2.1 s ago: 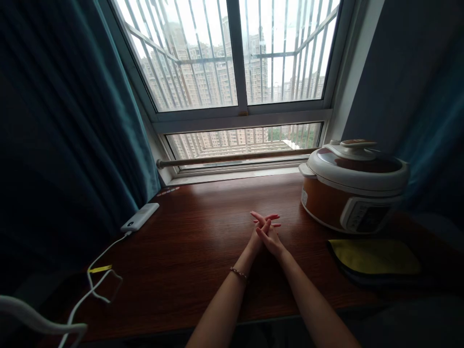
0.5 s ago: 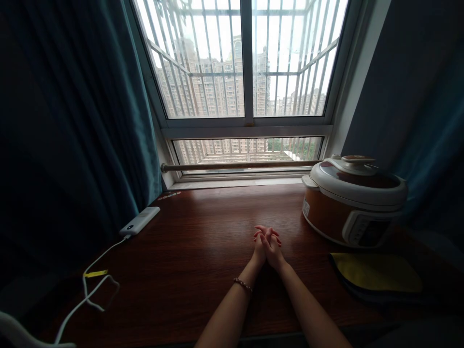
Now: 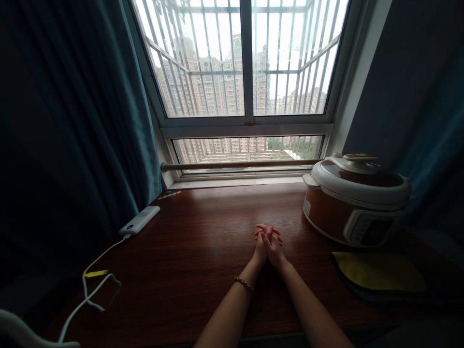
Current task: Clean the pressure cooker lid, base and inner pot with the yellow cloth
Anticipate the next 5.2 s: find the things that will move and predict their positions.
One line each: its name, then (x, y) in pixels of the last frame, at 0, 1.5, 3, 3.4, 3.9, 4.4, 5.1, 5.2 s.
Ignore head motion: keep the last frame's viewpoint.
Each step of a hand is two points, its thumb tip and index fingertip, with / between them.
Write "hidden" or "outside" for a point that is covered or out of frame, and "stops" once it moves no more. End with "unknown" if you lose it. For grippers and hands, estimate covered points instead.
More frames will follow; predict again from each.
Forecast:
left hand: (272, 226)/(278, 235) (269, 227)/(278, 236) (269, 227)/(278, 236) (269, 227)/(278, 235) (268, 228)/(279, 230) (269, 228)/(265, 221) stops
right hand: (262, 234)/(257, 227) (262, 234)/(257, 228) (261, 234)/(257, 228) (261, 234)/(257, 228) (261, 235)/(257, 226) (316, 202)/(323, 184) (322, 193)/(326, 175) (323, 192)/(327, 175)

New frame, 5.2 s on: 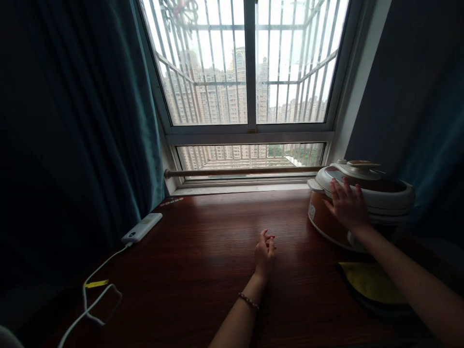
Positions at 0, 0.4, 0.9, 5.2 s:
left hand: (272, 239)/(268, 231) (272, 240)/(269, 232) (279, 243)/(279, 237) unknown
right hand: (328, 199)/(331, 182) (331, 200)/(335, 183) (337, 273)/(332, 252) (293, 241)/(293, 234)

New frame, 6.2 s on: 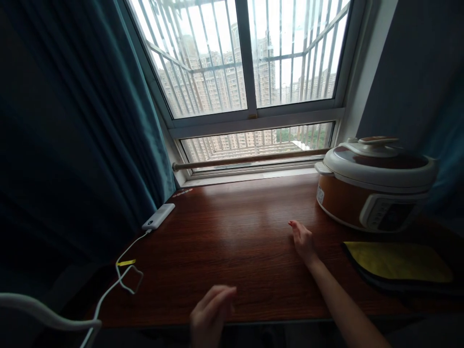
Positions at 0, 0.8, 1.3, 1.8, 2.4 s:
right hand: (294, 225)/(289, 223) (271, 226)/(271, 213) (264, 238)/(260, 222) (264, 236)/(258, 223) (268, 236)/(265, 217)

